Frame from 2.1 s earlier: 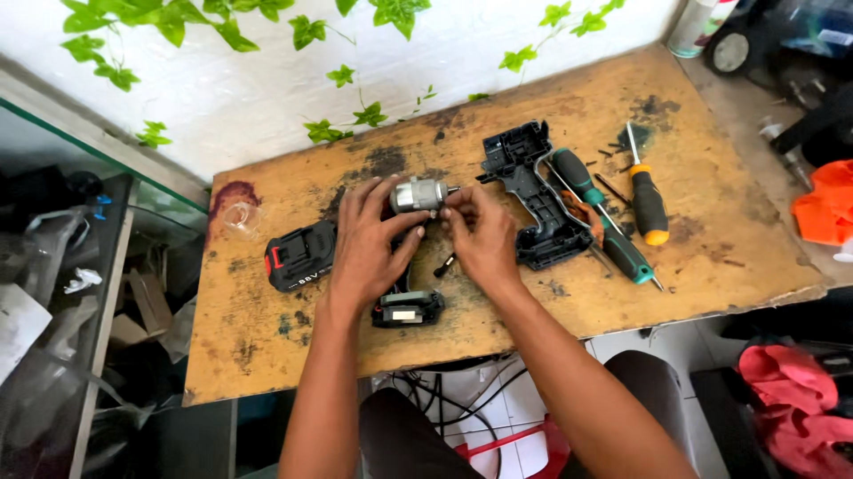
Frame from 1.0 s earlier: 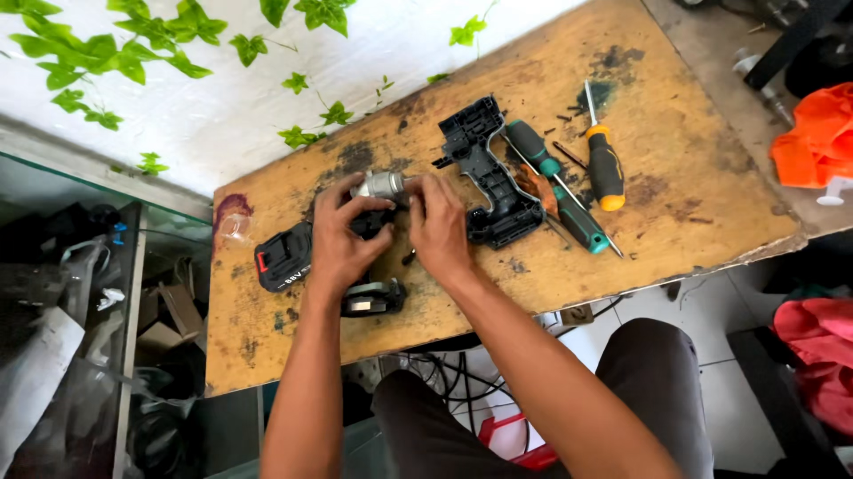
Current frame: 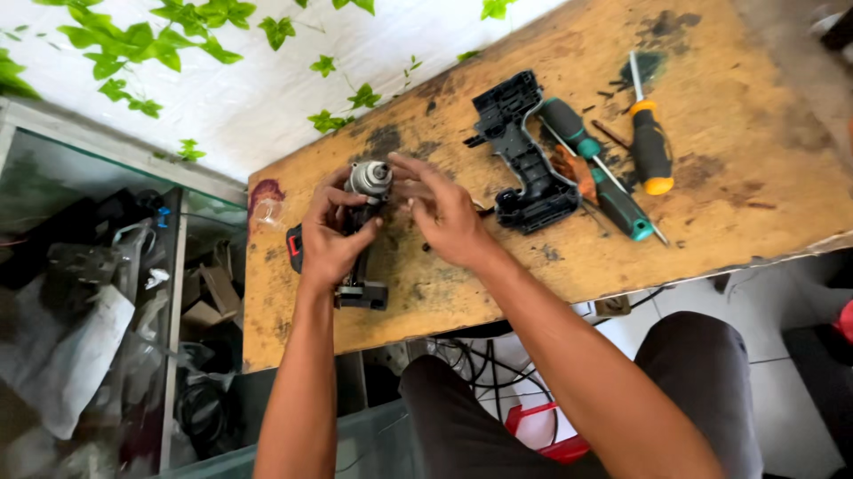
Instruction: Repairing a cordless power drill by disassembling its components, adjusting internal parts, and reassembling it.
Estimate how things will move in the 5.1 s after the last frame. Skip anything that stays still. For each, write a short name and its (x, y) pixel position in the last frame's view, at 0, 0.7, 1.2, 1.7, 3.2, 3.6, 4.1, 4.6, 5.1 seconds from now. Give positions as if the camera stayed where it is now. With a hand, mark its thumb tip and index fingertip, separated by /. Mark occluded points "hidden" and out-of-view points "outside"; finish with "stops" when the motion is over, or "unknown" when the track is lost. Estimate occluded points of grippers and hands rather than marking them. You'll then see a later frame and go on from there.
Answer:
left hand: (381, 220)/(363, 201) (351, 210)/(340, 202) (350, 213)/(345, 200) (352, 214)/(345, 201) (356, 213)/(348, 201) (354, 214)/(349, 201) (362, 215)/(354, 202) (356, 211)/(348, 202) (351, 209)/(345, 205)
right hand: (415, 198)/(392, 154) (397, 212)/(374, 164) (397, 212)/(373, 169) (397, 214)/(373, 169) (396, 212)/(372, 168) (396, 214)/(374, 170) (396, 214)/(372, 170) (390, 217)/(366, 204) (393, 221)/(367, 207)

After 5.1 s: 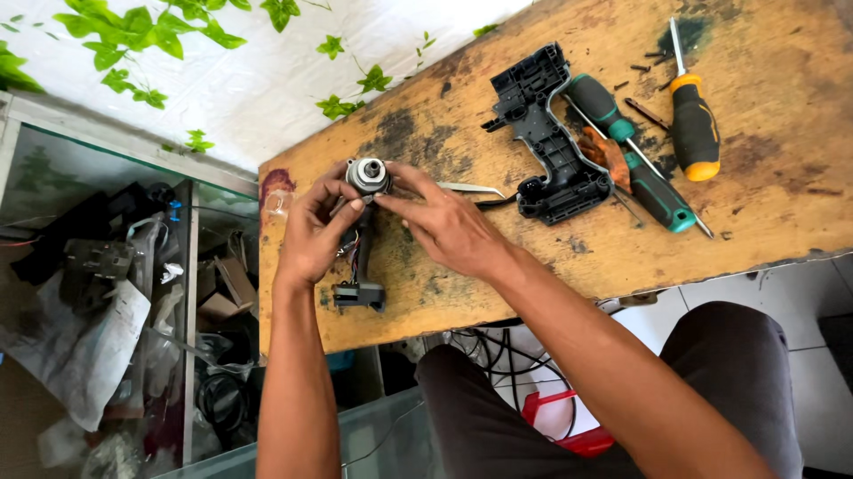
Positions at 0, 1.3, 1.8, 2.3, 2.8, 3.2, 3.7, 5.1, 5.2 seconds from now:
opened cordless drill body with silver gearbox: (364, 225) (360, 226) (359, 228) (360, 227) (360, 226) (359, 227) (359, 228) (395, 226) (393, 228)
left hand: (362, 203)/(355, 199) (357, 202)/(352, 198) (359, 201)/(351, 195) (357, 200)/(354, 190) (355, 198)/(351, 188) (357, 198)/(351, 190) (359, 201)/(352, 190) (422, 213)/(420, 199) (419, 216)/(419, 199)
right hand: (406, 216)/(378, 202) (403, 221)/(372, 206) (397, 223)/(369, 206) (400, 221)/(371, 204) (397, 221)/(367, 203) (397, 221)/(368, 202) (399, 224)/(371, 204) (428, 208)/(424, 205) (426, 209)/(417, 201)

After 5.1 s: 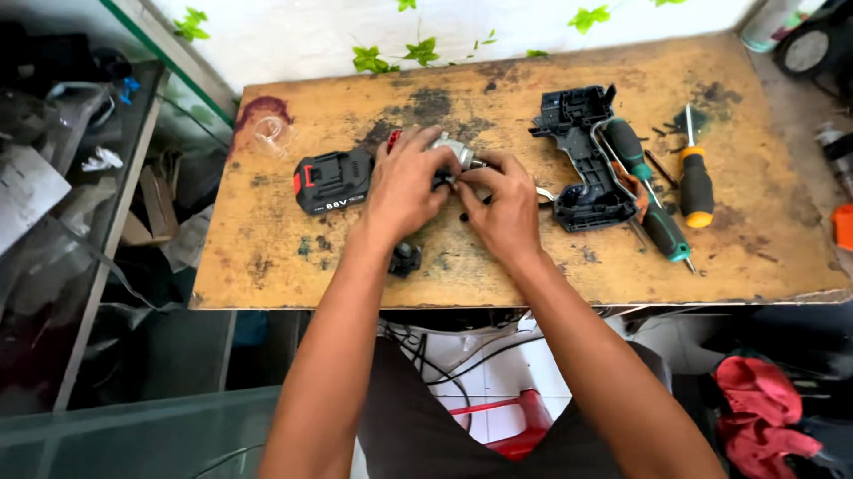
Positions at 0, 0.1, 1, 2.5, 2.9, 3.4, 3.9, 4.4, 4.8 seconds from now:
left hand: (450, 189)/(454, 175) (448, 190)/(455, 174) (440, 195)/(436, 133) (457, 212)/(456, 187) (447, 216)/(462, 185) (443, 216)/(462, 185) stops

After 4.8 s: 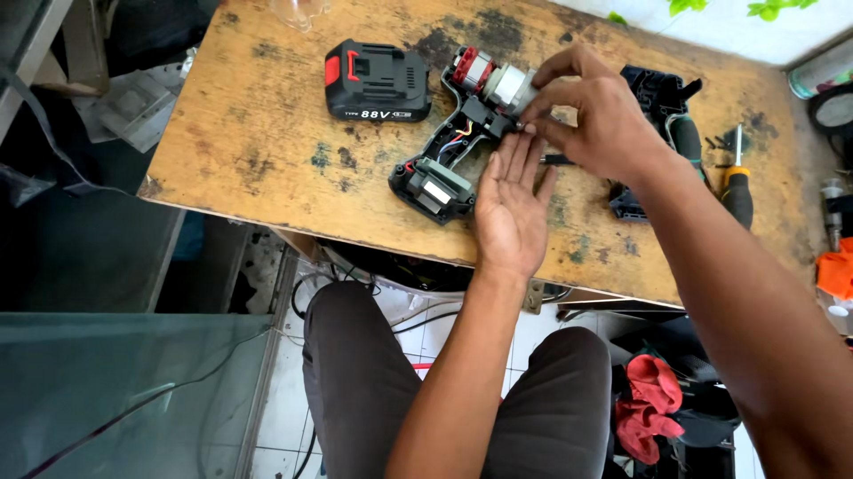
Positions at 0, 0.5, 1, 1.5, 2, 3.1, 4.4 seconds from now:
opened cordless drill body with silver gearbox: (467, 125) (467, 124) (470, 127) (494, 117) (457, 115) (471, 120) (451, 81)
left hand: (492, 156)/(515, 129) (494, 155)/(514, 131) (485, 153)/(511, 127) (530, 184)/(522, 154) (480, 137)/(491, 42) (488, 160)/(482, 113) (458, 109)/(463, 65)
right hand: (534, 127)/(526, 123) (529, 129)/(526, 118) (544, 122)/(528, 99) (596, 306)/(603, 301) (526, 323)/(517, 314) (501, 322)/(492, 314) (484, 324)/(475, 314)

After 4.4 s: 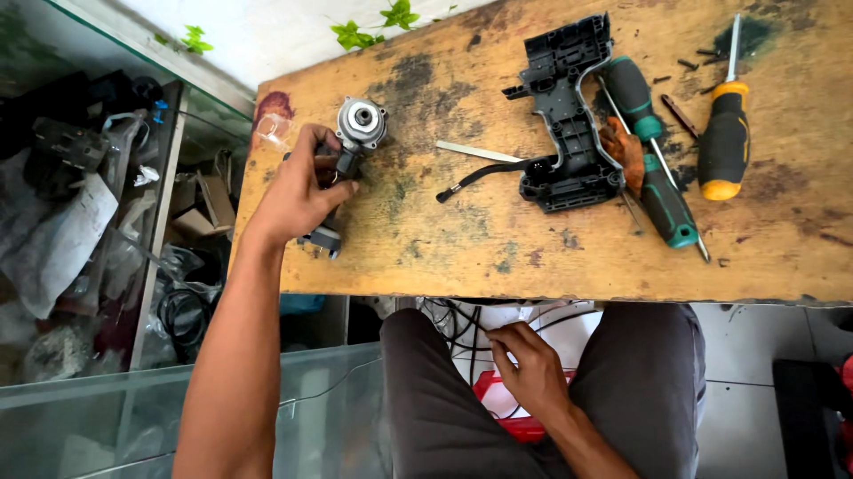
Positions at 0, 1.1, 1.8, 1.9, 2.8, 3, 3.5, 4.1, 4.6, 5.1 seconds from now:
opened cordless drill body with silver gearbox: (346, 162) (359, 179) stops
left hand: (353, 184)/(335, 155) (362, 205)/(351, 164) (366, 174)/(365, 167) (365, 171)/(366, 165) (357, 164)/(360, 164) (360, 168)/(361, 169) (364, 170)/(364, 169) (361, 165)/(362, 163) (368, 178)/(360, 170) (354, 158)/(355, 154)
right hand: (495, 344)/(485, 335) (372, 189)/(355, 114) (375, 186)/(357, 126) stops

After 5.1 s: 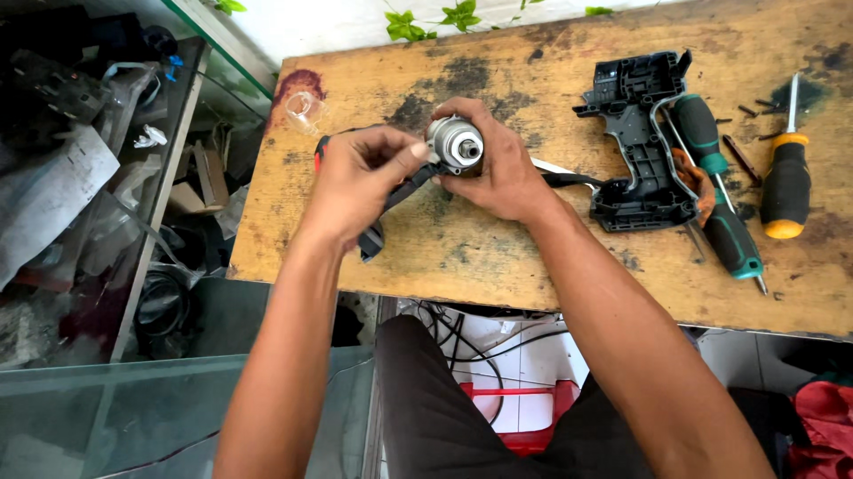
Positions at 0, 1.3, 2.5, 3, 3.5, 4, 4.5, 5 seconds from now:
left hand: (429, 151)/(427, 147) (433, 166)/(435, 164) (432, 160)/(434, 159) (432, 161)/(434, 164) (435, 178)/(433, 163) (446, 184)/(431, 165) (444, 183)/(433, 161) (440, 174)/(435, 166)

